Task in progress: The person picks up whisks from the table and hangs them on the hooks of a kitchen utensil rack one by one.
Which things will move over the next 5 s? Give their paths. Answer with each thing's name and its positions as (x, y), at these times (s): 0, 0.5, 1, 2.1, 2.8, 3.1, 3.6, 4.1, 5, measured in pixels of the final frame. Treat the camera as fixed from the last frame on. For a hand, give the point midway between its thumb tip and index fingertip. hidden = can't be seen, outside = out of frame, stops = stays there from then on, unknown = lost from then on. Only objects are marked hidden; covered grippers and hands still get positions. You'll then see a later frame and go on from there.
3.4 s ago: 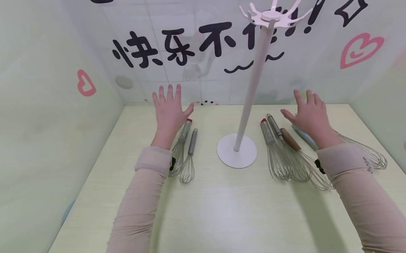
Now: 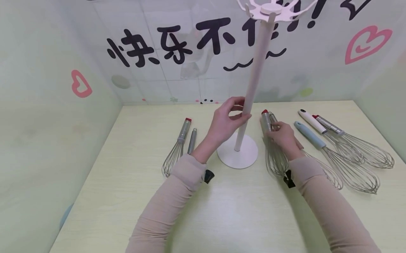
large steel whisk with red cap: (270, 138) (274, 129) (279, 123) (290, 95) (306, 80) (314, 76) (321, 74) (322, 76) (299, 79)
right hand: (264, 128) (266, 119) (271, 111) (286, 80) (302, 60) (307, 56) (311, 55) (311, 56) (289, 66)

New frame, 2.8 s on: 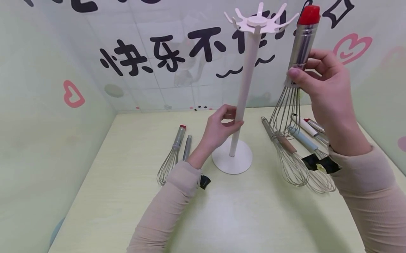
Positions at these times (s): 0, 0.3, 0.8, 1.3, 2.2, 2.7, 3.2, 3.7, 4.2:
large steel whisk with red cap: (293, 82) (300, 79) (306, 77) (307, 78) (286, 82) (272, 86) (268, 87) (264, 87) (265, 87)
right hand: (289, 64) (292, 60) (296, 59) (296, 61) (277, 70) (264, 78) (261, 81) (256, 85) (257, 86)

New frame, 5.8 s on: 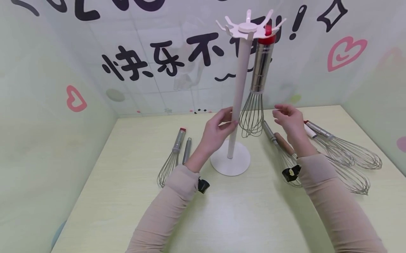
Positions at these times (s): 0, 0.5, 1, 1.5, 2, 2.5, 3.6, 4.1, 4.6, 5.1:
steel whisk with hanging loop: (277, 147) (277, 147) (277, 147) (277, 147) (277, 147) (270, 140) (266, 141) (262, 135) (262, 129) (264, 120)
white utensil rack with hooks: (239, 95) (237, 95) (233, 94) (230, 95) (228, 94) stops
left hand: (231, 116) (229, 116) (225, 115) (223, 115) (221, 115) stops
right hand: (268, 109) (265, 114) (261, 119) (263, 124) (264, 127) (263, 131) (259, 133) (254, 121) (253, 112) (257, 102)

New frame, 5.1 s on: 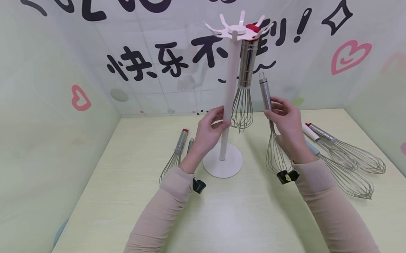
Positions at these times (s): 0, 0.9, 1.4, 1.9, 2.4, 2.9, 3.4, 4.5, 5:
steel whisk with hanging loop: (271, 123) (285, 100) (284, 95) (280, 95) (273, 98) (264, 101) (260, 102) (258, 100) (257, 101)
right hand: (261, 104) (277, 79) (278, 74) (275, 74) (266, 78) (258, 82) (254, 85) (259, 95) (277, 98)

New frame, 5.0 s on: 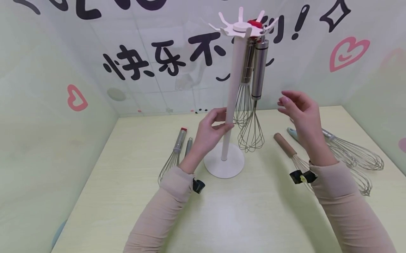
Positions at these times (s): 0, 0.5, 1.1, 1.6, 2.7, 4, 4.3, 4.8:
wooden-handled whisk: (295, 156) (295, 156) (295, 156) (295, 156) (294, 152) (288, 145) (287, 139) (290, 131)
right hand: (275, 96) (279, 110) (276, 127) (276, 134) (279, 143) (275, 133) (274, 124) (275, 111)

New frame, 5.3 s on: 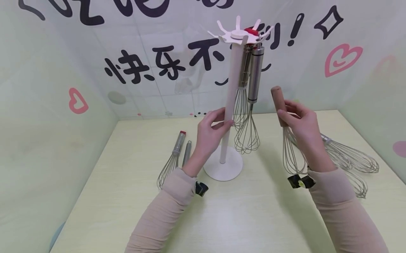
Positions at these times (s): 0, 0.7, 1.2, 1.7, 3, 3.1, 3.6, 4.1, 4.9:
wooden-handled whisk: (284, 125) (286, 115) (286, 110) (288, 105) (283, 80) (282, 80) (272, 82) stops
right hand: (273, 105) (276, 91) (279, 84) (281, 78) (274, 49) (272, 49) (262, 54) stops

